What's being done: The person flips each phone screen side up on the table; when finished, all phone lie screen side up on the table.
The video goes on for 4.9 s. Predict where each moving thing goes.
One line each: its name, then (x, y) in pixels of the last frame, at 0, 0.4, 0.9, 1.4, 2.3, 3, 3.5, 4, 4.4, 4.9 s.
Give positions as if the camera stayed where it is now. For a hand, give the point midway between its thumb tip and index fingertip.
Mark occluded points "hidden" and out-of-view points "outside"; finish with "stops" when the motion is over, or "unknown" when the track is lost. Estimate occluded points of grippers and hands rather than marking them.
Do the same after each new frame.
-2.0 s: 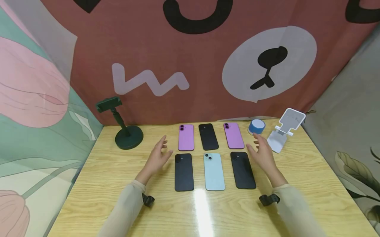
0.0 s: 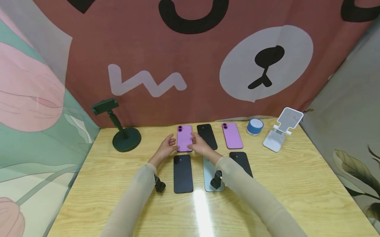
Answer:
purple phone: (185, 139) (185, 138) (184, 139) (183, 137) (182, 134) (182, 135) (181, 133) (184, 132) stops
left hand: (177, 140) (179, 140) (180, 139) (178, 138) (176, 136) (178, 136) (176, 134) (180, 133) (182, 133) (185, 132)
right hand: (190, 139) (190, 138) (190, 136) (189, 134) (190, 136) (190, 137) (187, 135) (181, 130) (181, 129) (184, 125)

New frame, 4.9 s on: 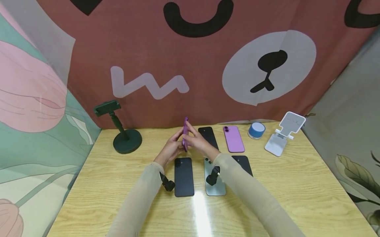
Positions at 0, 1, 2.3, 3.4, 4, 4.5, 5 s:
left hand: (186, 135) (182, 135) stops
right hand: (186, 128) (188, 130) (191, 134) (190, 135) stops

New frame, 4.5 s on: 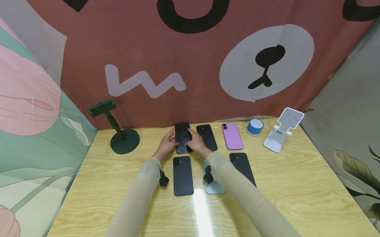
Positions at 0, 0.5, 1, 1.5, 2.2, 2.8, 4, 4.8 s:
left hand: (177, 136) (178, 136) (177, 136) (175, 136) (176, 136) (177, 134) (203, 133) (204, 136)
right hand: (188, 135) (189, 136) (189, 136) (189, 136) (190, 136) (199, 130) (214, 129) (212, 132)

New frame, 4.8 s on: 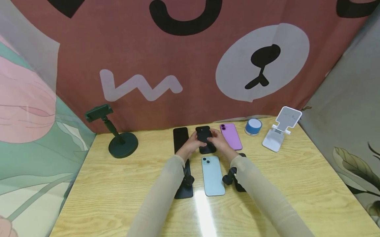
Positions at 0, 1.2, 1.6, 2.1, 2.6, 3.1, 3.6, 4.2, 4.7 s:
black phone: (205, 140) (207, 136) (205, 135) stops
right hand: (211, 133) (211, 132) (210, 132) (210, 132) (210, 133) (205, 133) (202, 129) (204, 128) (209, 131)

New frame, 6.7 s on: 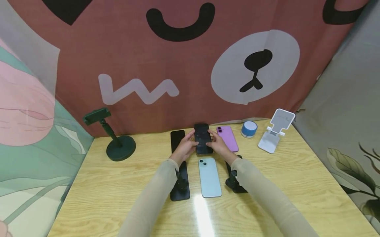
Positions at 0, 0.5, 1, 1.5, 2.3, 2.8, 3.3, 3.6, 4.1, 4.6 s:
left hand: (198, 136) (199, 136) (200, 137) (201, 137) (201, 138) (201, 138) (201, 137) (205, 136) (215, 134) (223, 138)
right hand: (208, 137) (209, 136) (207, 137) (208, 137) (208, 138) (209, 138) (210, 138) (213, 136) (223, 135) (232, 133)

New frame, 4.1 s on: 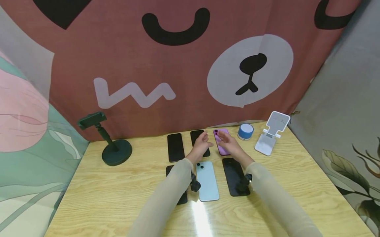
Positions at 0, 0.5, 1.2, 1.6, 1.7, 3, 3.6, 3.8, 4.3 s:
left hand: (212, 137) (220, 141) (223, 142) (223, 142) (222, 142) (221, 137) stops
right hand: (220, 137) (228, 135) (231, 138) (231, 139) (230, 139) (230, 136) (227, 135) (226, 135) (223, 134)

